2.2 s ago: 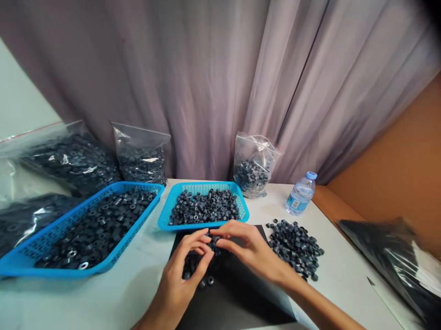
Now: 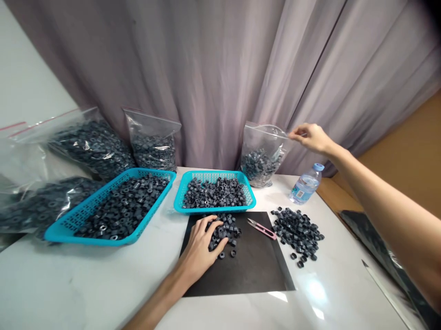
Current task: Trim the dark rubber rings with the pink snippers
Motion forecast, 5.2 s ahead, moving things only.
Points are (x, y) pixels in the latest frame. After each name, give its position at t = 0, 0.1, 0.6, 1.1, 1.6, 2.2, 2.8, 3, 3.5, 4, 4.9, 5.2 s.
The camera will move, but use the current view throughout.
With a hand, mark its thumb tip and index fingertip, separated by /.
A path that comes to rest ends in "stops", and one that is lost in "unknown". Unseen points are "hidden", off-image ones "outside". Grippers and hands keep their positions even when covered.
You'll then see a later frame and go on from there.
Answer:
left hand: (223, 238)/(225, 226) (223, 238)/(225, 227) (221, 235)/(221, 230) (220, 237)/(219, 220) (223, 237)/(223, 226) (231, 249)/(239, 234) (231, 242)/(232, 236) (230, 240)/(232, 237) (227, 231)/(228, 238) (229, 235)/(229, 240) (230, 237)/(229, 246) (231, 237)/(228, 246)
right hand: (288, 136)/(290, 139) (288, 132)/(289, 134) (247, 218)/(235, 217) (237, 230)/(228, 228) (244, 229)/(242, 230) (241, 238)/(239, 236) (246, 240)/(243, 235) (245, 243)/(241, 240) (245, 246)/(241, 238) (248, 247)/(246, 239) (247, 251)/(242, 244) (261, 229)/(262, 222)

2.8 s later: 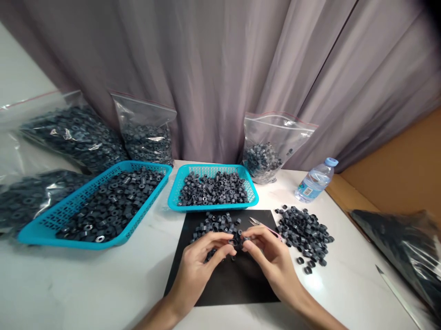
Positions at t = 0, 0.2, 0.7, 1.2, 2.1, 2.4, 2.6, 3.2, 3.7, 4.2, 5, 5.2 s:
pink snippers: (266, 228) (266, 228) (266, 228) (266, 228) (266, 228) (263, 228) (262, 222) (252, 241) (250, 244) (248, 244) (249, 247) (250, 248)
dark rubber ring: (236, 240) (234, 242) hidden hidden (231, 248) (231, 250) (234, 249) (237, 244) (237, 243) (236, 244) (237, 247) (238, 249)
left hand: (230, 246)/(231, 239) (229, 244)/(230, 239) (226, 234)/(226, 241) (227, 238)/(228, 243) (228, 242)/(227, 251) (230, 242)/(226, 252) (231, 245)/(231, 244) (233, 246)/(241, 235) (234, 244)/(241, 235) (235, 248)/(239, 238) (235, 250)/(240, 241) (235, 250)/(239, 243)
right hand: (247, 244)/(243, 238) (245, 247)/(242, 243) (246, 251)/(241, 242) (249, 252)/(247, 244) (247, 255)/(242, 247) (263, 230)/(264, 221) (265, 226)/(264, 222) (262, 246)/(251, 227) (262, 248)/(249, 232) (261, 249)/(249, 230) (261, 251)/(254, 235) (262, 252)/(255, 237)

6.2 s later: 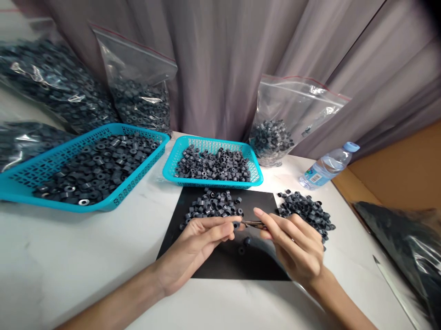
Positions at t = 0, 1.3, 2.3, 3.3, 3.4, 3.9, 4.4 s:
pink snippers: (256, 225) (263, 198) (265, 210) (278, 224) stops
dark rubber ring: hidden (245, 253) (245, 253) (242, 237) (241, 236) (240, 233) (243, 234)
dark rubber ring: hidden hidden hidden (249, 243) (248, 244) (256, 234) (254, 236)
left hand: (232, 226)/(239, 219) (311, 64)/(310, 61) (243, 262)/(239, 249) (239, 242)/(247, 233) (239, 240)/(246, 231) (237, 240)/(245, 229) (237, 240)/(248, 227)
right hand: (266, 231)/(263, 214) (253, 202)/(254, 194) (260, 214)/(257, 203) (258, 241)/(247, 230) (256, 247)/(245, 241) (258, 244)/(255, 235) (256, 245)/(250, 233)

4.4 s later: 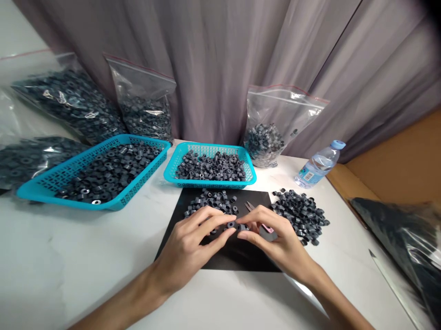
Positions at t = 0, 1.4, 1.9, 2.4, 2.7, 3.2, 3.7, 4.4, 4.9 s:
pink snippers: (258, 215) (258, 215) (258, 215) (258, 215) (255, 211) (255, 202) (233, 225) (238, 222) (236, 222)
dark rubber ring: (242, 227) (235, 223) (233, 224) (234, 226) (233, 224) (232, 223) (224, 216) (226, 218) (227, 221)
left hand: (227, 231)/(236, 219) (227, 233)/(233, 226) (220, 219)/(228, 226) (230, 220)/(232, 228) (229, 219)/(231, 225) (228, 217)/(228, 226) (220, 209)/(222, 220) (221, 212)/(223, 222) (225, 214)/(227, 223)
right hand: (243, 235)/(238, 225) (238, 234)/(235, 223) (240, 234)/(234, 225) (240, 235)/(235, 225) (254, 216)/(252, 213) (262, 208)/(259, 212) (246, 231)/(237, 216) (249, 231)/(240, 214) (246, 230)/(239, 212)

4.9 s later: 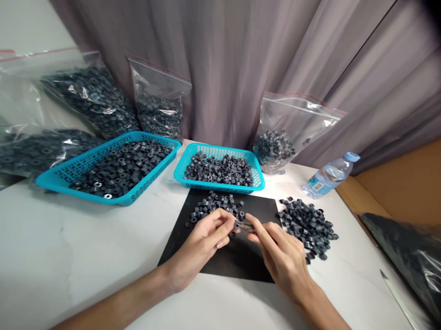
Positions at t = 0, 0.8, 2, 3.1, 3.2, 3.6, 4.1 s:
pink snippers: (248, 227) (253, 228) (261, 216) (266, 219) (266, 219) (266, 219) (270, 223)
dark rubber ring: (237, 225) (238, 225) (223, 225) hidden hidden hidden hidden
dark rubber ring: hidden hidden hidden (234, 236) (235, 237) (243, 229) (243, 232)
left hand: (236, 217)/(236, 227) (236, 219)/(238, 227) (228, 212)/(241, 218) (234, 226)/(242, 226) (235, 227)/(243, 226) (238, 226)/(246, 230) (240, 223)/(244, 229)
right hand: (255, 236)/(250, 217) (260, 235)/(255, 217) (261, 222)/(259, 207) (243, 240)/(239, 238) (244, 239)/(239, 239) (250, 233)/(246, 232) (265, 221)/(264, 210)

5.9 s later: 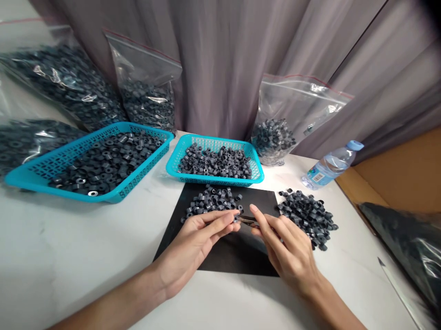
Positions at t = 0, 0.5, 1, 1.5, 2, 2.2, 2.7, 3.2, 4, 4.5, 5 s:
pink snippers: (249, 221) (249, 221) (248, 221) (247, 220) (246, 220) (246, 219) (246, 219) (244, 221) stops
right hand: (259, 231)/(256, 211) (258, 232)/(256, 212) (259, 232)/(257, 212) (257, 234)/(254, 211) (256, 234)/(253, 212) (257, 233)/(254, 211) (255, 234)/(255, 212) (253, 235)/(252, 211) stops

